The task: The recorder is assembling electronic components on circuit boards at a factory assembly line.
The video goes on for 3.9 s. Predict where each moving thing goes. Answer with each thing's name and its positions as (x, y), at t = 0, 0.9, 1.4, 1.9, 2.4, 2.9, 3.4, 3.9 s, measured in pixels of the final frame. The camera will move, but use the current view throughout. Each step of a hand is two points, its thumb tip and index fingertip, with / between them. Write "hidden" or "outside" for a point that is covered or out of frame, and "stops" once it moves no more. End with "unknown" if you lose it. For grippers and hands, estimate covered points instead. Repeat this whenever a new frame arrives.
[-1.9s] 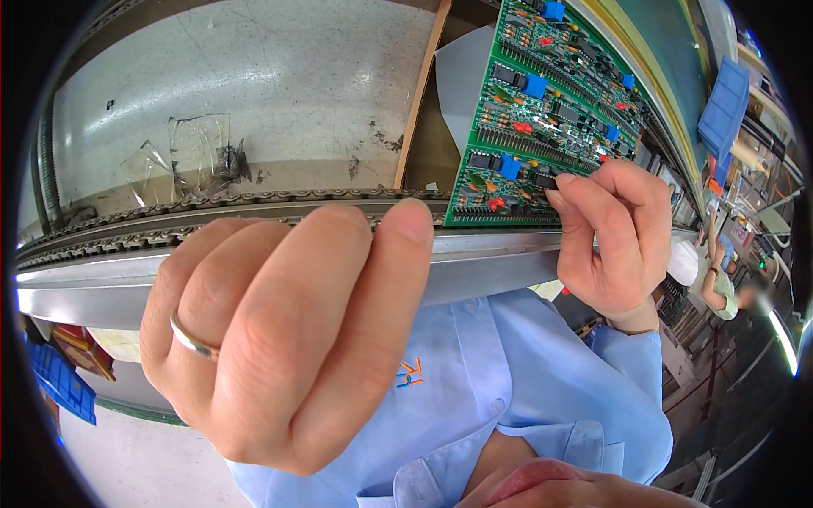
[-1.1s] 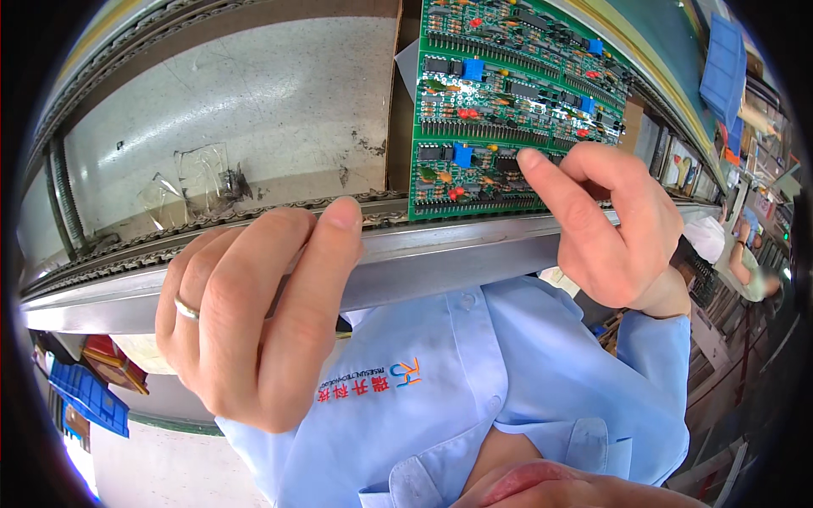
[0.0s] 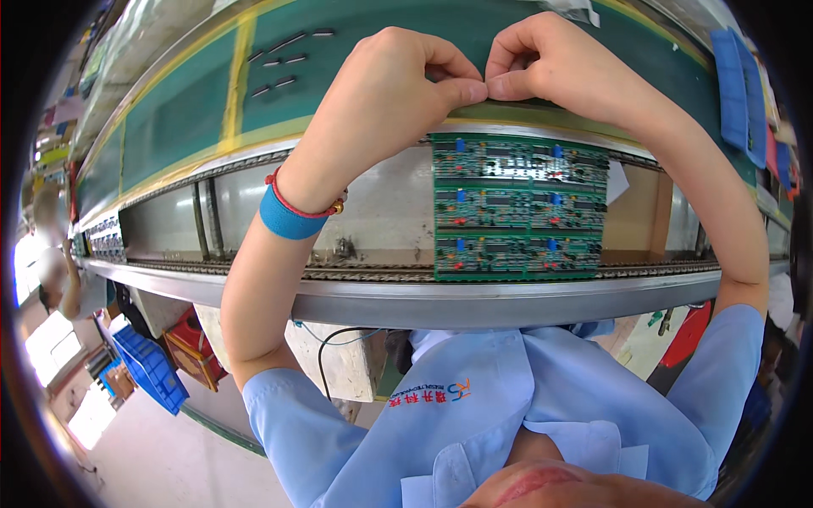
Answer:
black IC chip: (486, 93) (491, 94) (491, 92) (507, 98) (497, 99) (499, 101) (597, 209) (580, 247)
left hand: (467, 92)/(457, 86) (485, 84)/(466, 92) (474, 92)/(470, 81) (472, 111)/(488, 96) (453, 119)/(480, 103) (468, 109)/(493, 100) (478, 113)/(506, 74) (451, 158)/(476, 128)
right hand: (493, 86)/(502, 87) (511, 89)/(514, 85) (511, 93)/(508, 86) (528, 106)/(533, 96) (546, 112)/(536, 101) (533, 115)/(526, 97) (606, 220)/(610, 201) (599, 258)/(597, 247)

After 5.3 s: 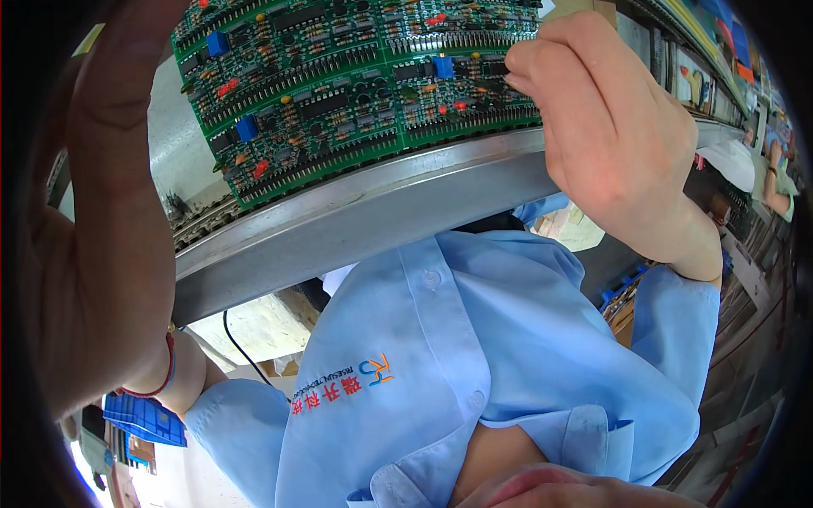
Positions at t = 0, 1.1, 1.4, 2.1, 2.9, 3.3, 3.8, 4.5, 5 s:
green circuit board panel: (375, 57) (375, 57) (375, 57) (375, 57) (395, 37) (605, 20) hidden hidden hidden
left hand: (150, 88)/(165, 13) (136, 84)/(144, 32) (158, 107)/(148, 116) (190, 101)/(171, 124) (106, 163)/(113, 168) (98, 399)/(99, 384) (80, 394)/(78, 394) unknown
right hand: (540, 79)/(519, 50) (556, 108)/(542, 84) (560, 165)/(528, 132) (426, 237)/(437, 226) (295, 242)/(262, 203) (536, 71)/(536, 51) (656, 47)/(660, 47) unknown

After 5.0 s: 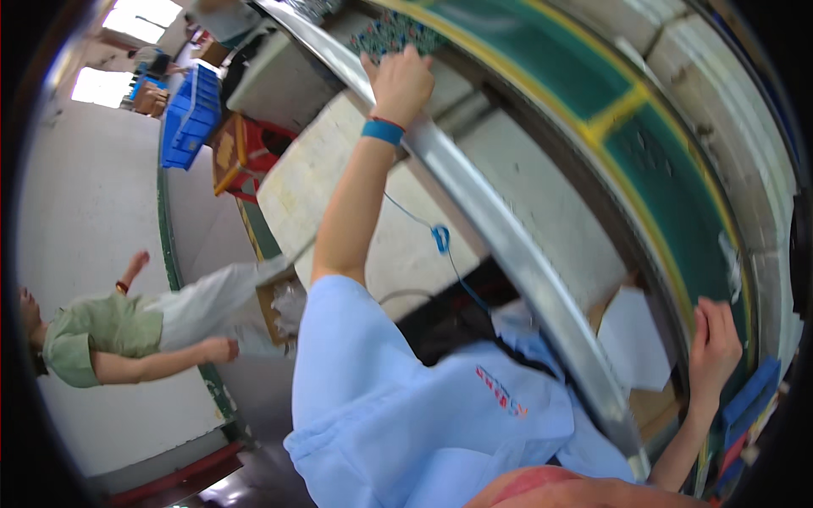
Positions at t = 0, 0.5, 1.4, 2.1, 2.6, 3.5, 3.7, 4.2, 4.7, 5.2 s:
green circuit board panel: (396, 36) (496, 125) (647, 406) stops
blue coiled grounding cord: (440, 237) (451, 282) (471, 362) (509, 357) (528, 396) (578, 443) (542, 429) (547, 426) (559, 423) (517, 401)
left hand: (417, 65)/(402, 65) (609, 275)/(595, 258) (453, 374)/(469, 354) (500, 398)/(501, 387) (522, 420)/(493, 403) (558, 431)/(567, 427) (534, 442)/(542, 438) (541, 439)/(539, 431) (555, 413)/(551, 410) (545, 419)/(546, 412)
right hand: (699, 305)/(701, 299) (520, 373)/(520, 368) (538, 349)/(523, 344) (491, 409)/(530, 380) (612, 411)/(593, 427) outside/(631, 499) (579, 468)/(594, 446) (572, 450)/(555, 441) (565, 448)/(588, 443) (568, 471)/(604, 429)

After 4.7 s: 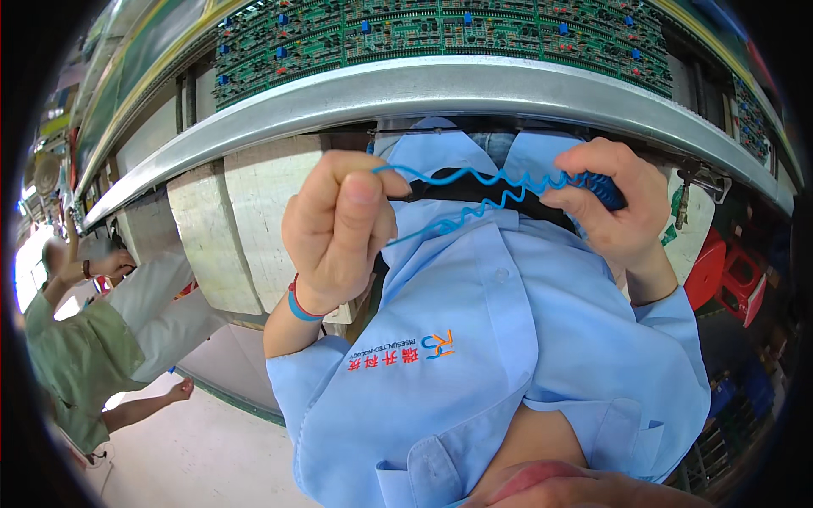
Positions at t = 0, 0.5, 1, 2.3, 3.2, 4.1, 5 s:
blue coiled grounding cord: (521, 185) (429, 217) (283, 345) (339, 163) stops
left hand: (357, 188)/(397, 188) (357, 208)/(368, 198) (159, 404)/(161, 377) (173, 25)/(175, 16) outside outside outside
right hand: (535, 204)/(556, 167) (522, 238)/(490, 118) (416, 258)/(402, 250) (675, 121)/(699, 95) (590, 53)/outside outside outside

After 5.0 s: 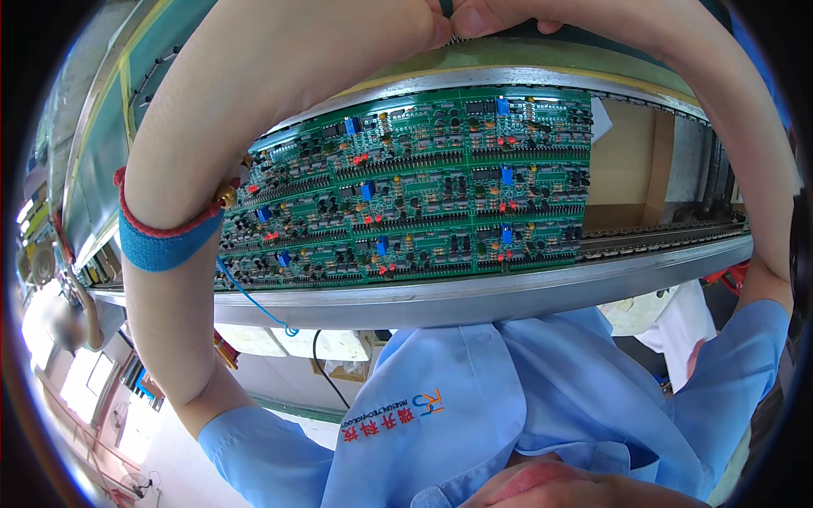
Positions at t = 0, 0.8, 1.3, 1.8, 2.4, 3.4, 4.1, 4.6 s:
black IC chip: (452, 38) (454, 19) (460, 27) (458, 22) (555, 115) (556, 108) (553, 102) (542, 115)
left hand: (435, 25)/(403, 33) (407, 50)/(414, 36) (417, 61)/(436, 34) (417, 27)/(440, 15) (382, 108)/(417, 76) (371, 156)/(386, 116) (369, 157)/(387, 120) (134, 122)/(130, 109)
right hand: (475, 27)/(498, 23) (506, 47)/(474, 7) (524, 49)/(504, 25) (511, 35)/(499, 5) (582, 119)/(584, 107) (585, 117)/(580, 99) (585, 124)/(571, 97) (331, 21)/(297, 8)

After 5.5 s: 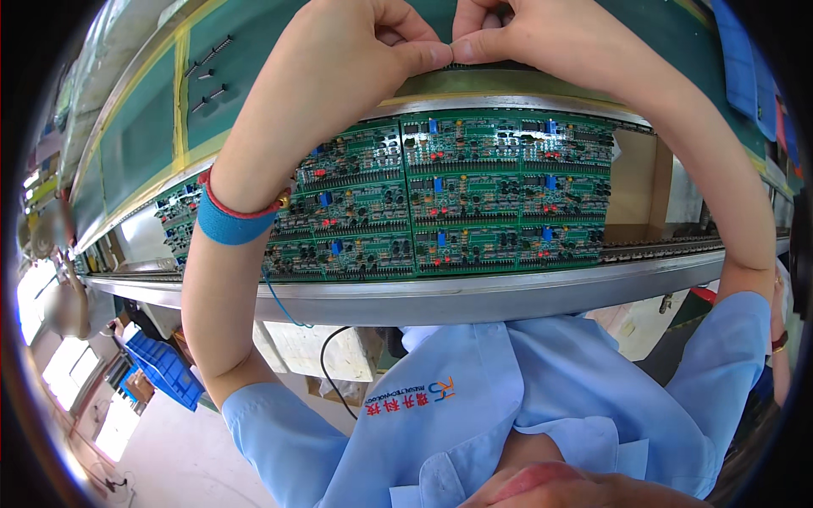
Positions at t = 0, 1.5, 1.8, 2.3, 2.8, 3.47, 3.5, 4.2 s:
black IC chip: (453, 63) (467, 52) (463, 61) (466, 62) (492, 144) (492, 130) (494, 131) (499, 129)
black IC chip: hidden hidden hidden hidden (218, 85) (347, 59) (348, 61) (392, 67)
left hand: (434, 51)/(422, 52) (426, 68)/(426, 74) (417, 97)/(441, 71) (412, 84)/(443, 66) (207, 92)/(202, 79) (308, 86)/(299, 67) (313, 85)/(304, 67) (377, 79)/(363, 76)
right hand: (461, 49)/(476, 56) (479, 62)/(479, 50) (522, 74)/(505, 56) (493, 60)/(482, 44) (518, 139)/(514, 129) (517, 135)/(515, 126) (518, 135)/(515, 126) (532, 148)/(515, 127)

